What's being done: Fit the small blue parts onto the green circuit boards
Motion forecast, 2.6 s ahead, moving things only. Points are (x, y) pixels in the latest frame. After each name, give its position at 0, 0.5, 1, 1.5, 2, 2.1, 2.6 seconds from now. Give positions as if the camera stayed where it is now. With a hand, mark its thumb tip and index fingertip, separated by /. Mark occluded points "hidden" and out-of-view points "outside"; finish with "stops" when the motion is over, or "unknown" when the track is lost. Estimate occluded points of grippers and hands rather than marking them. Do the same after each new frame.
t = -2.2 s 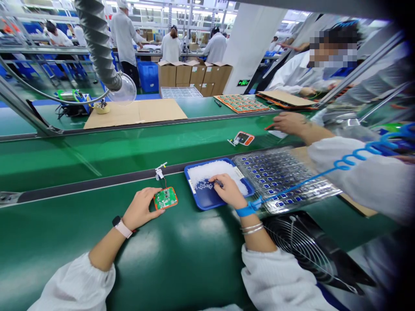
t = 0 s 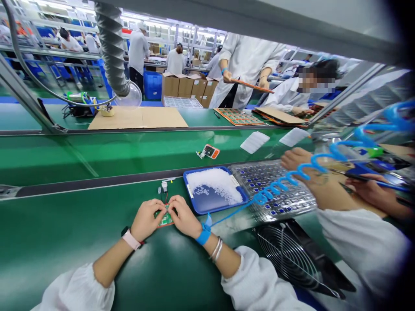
left hand: (165, 210)/(167, 214) (165, 212)/(167, 216) (165, 211)/(166, 216) (167, 215)/(164, 210) (169, 223)/(167, 204) stops
right hand: (170, 209)/(169, 214) (171, 211)/(170, 215) (170, 210)/(170, 214) (180, 202)/(179, 207) (207, 190)/(207, 193) stops

